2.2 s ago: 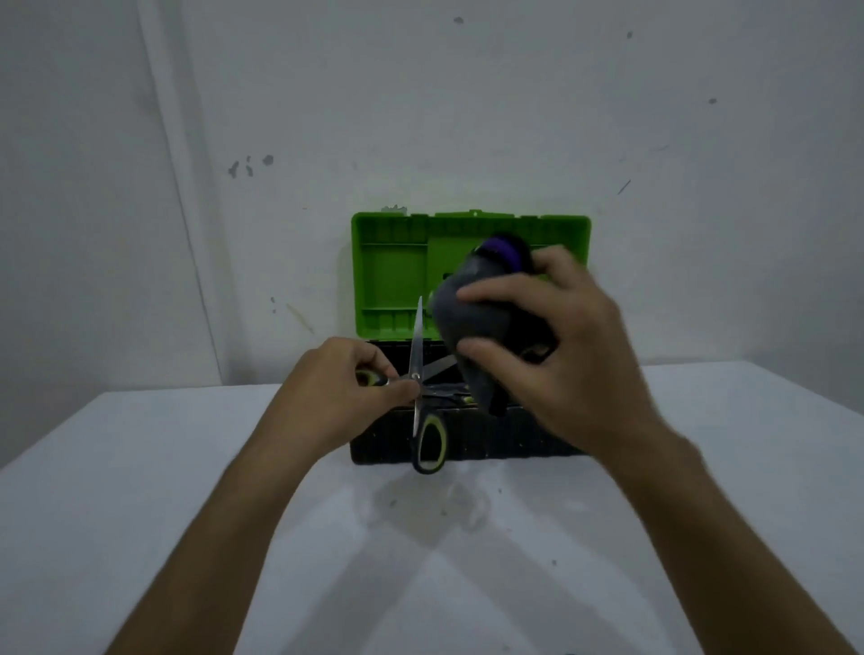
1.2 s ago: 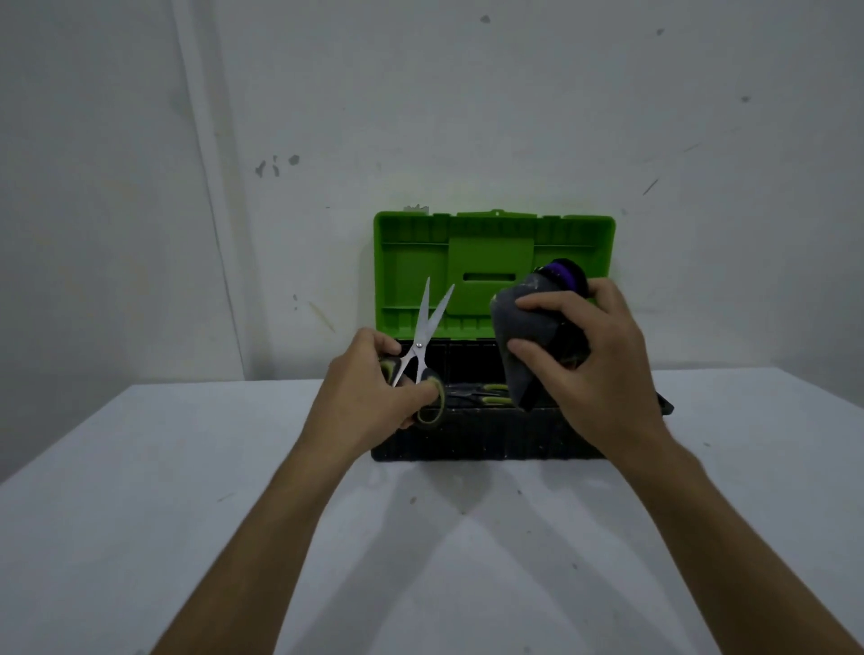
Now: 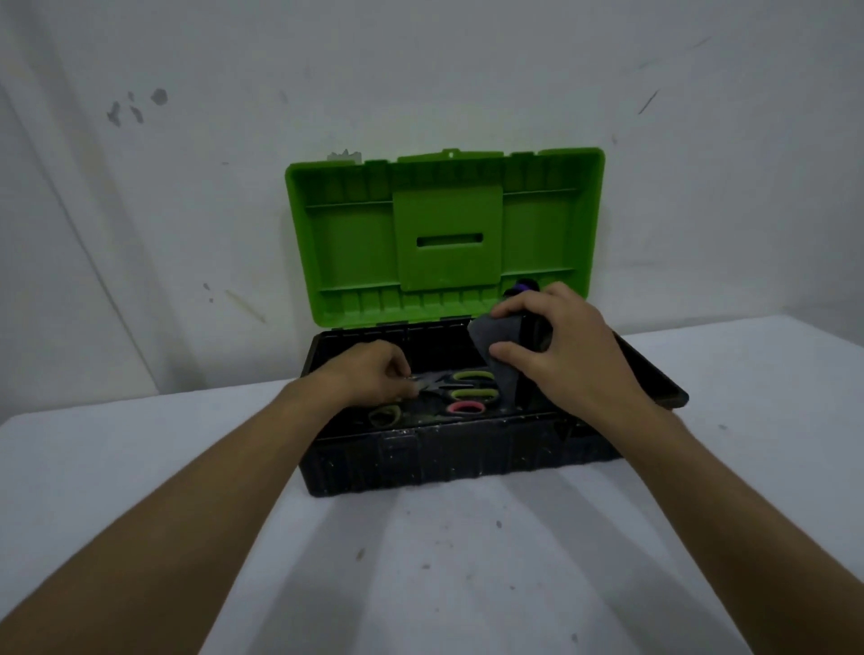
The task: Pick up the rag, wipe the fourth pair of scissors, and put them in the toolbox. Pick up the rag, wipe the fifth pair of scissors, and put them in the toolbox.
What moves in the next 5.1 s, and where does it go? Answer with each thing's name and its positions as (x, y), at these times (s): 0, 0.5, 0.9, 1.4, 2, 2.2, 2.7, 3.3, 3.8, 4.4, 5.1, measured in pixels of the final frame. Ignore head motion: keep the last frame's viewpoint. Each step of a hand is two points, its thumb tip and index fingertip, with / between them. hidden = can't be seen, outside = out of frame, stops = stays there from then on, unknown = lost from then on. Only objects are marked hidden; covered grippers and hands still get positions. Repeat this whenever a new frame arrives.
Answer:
scissors with black and green handles: (410, 393) (391, 430) (391, 430) (391, 430) hidden hidden hidden hidden hidden hidden hidden
scissors with black and blue-grey handles: outside outside outside outside (323, 316) (364, 337) (293, 408) (272, 451) (266, 421) (247, 432) (394, 563)
dark grey rag with purple patch: (510, 338) (635, 495) outside (684, 512) (498, 234) (461, 247) (425, 273) (371, 338) (371, 331) (462, 302) (519, 279)
left hand: (417, 391)/(409, 380) (551, 589)/(530, 605) outside (460, 628)/(458, 614) (323, 324)/(298, 359) (355, 347)/(375, 348) (362, 367)/(335, 405) (352, 415)/(300, 447) (329, 395)/(298, 421) (316, 400)/(299, 441) (457, 500)/(401, 532)
right hand: (488, 344)/(493, 313) (610, 508)/(621, 453) outside/(717, 592) (645, 525)/(653, 447) (462, 282)/(478, 183) (444, 308)/(447, 204) (419, 336)/(397, 261) (377, 396)/(348, 334) (367, 393)/(345, 352) (442, 343)/(431, 293) (485, 304)/(500, 250)

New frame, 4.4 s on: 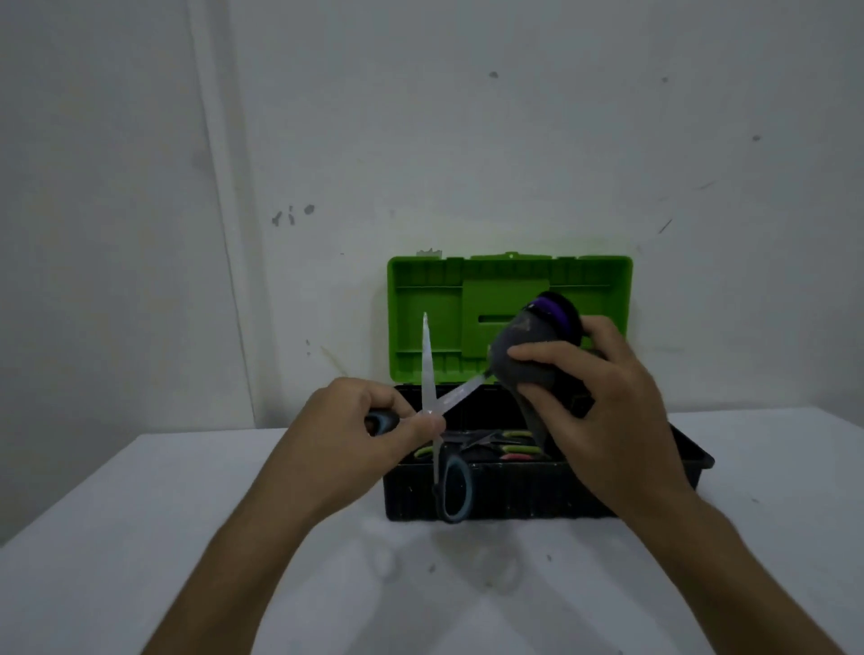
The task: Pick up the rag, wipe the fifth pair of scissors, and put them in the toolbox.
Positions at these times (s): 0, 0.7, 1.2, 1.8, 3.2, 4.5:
scissors with black and blue-grey handles: (432, 412) (516, 481) (512, 478) (463, 433) (450, 409) (431, 414)
dark grey rag with purple patch: (537, 358) (576, 346) (527, 353) (532, 359) (511, 380) (507, 378)
left hand: (447, 411)/(426, 441) (536, 486)/(495, 509) (529, 485)/(481, 507) (473, 431)/(450, 460) (430, 404)/(440, 408) (415, 408)/(426, 408)
right hand: (521, 385)/(517, 350) (552, 360)/(563, 326) (511, 371)/(517, 338) (519, 395)/(522, 365) (496, 401)/(496, 359) (518, 412)/(490, 345)

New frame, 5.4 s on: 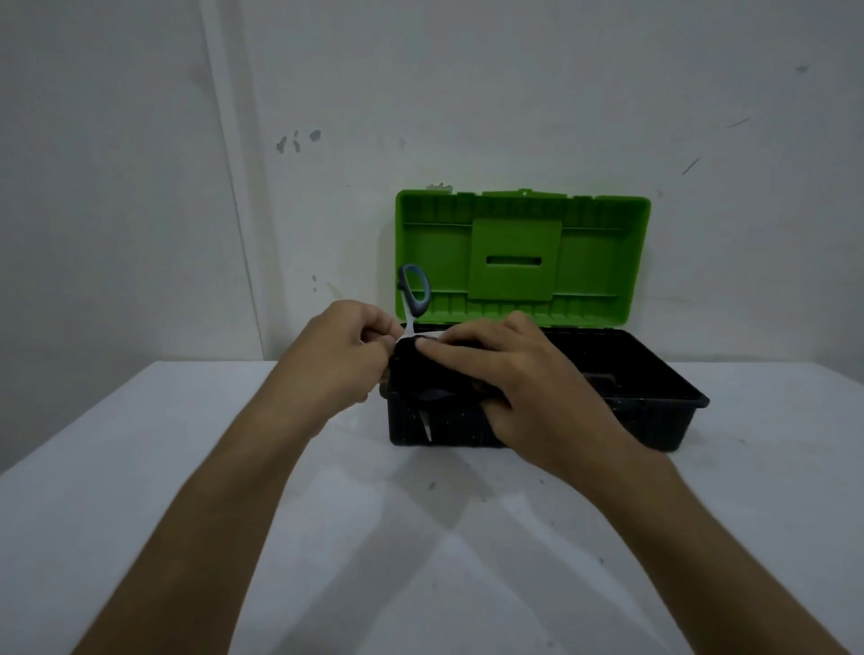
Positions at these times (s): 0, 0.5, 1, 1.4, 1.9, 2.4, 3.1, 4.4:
scissors with black and blue-grey handles: (410, 338) (413, 342) (429, 331) (410, 320) (407, 316) (393, 312) (398, 307) (366, 270)
dark grey rag with purple patch: (439, 375) (450, 382) (468, 365) (456, 357) (451, 379) (463, 438) (462, 410) (360, 549)
left hand: (384, 340)/(411, 347) (391, 342)/(412, 349) (412, 337)/(426, 342) (398, 323)/(417, 325) (391, 321)/(407, 321) (381, 313)/(397, 313) (382, 311)/(398, 307) (354, 278)/(370, 305)
right hand: (481, 390)/(425, 336) (496, 385)/(427, 351) (517, 369)/(452, 332) (508, 372)/(443, 325) (495, 393)/(422, 348) (491, 427)/(426, 414) (481, 412)/(426, 375) (402, 340)/(390, 359)

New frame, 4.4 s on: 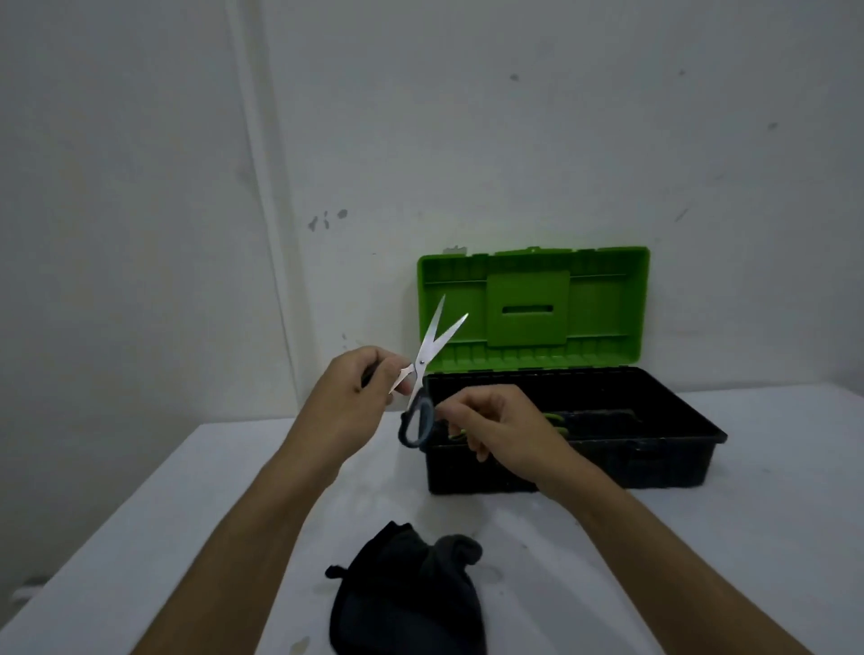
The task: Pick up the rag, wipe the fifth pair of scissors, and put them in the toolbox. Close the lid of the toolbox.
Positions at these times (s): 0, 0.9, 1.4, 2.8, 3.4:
scissors with black and blue-grey handles: (420, 362) (596, 345) (586, 419) (596, 421) hidden
green toolbox lid: (529, 309) (529, 309) (529, 309) (552, 330) (557, 389)
left hand: (397, 354)/(411, 376) (543, 355)/(542, 365) (547, 384)/(541, 392) (527, 314)/(523, 294) (533, 426)/(526, 395)
right hand: (441, 404)/(432, 422) (606, 362)/(604, 365) (605, 418)/(600, 418) (583, 311)/(591, 283) (597, 422)/(599, 408)

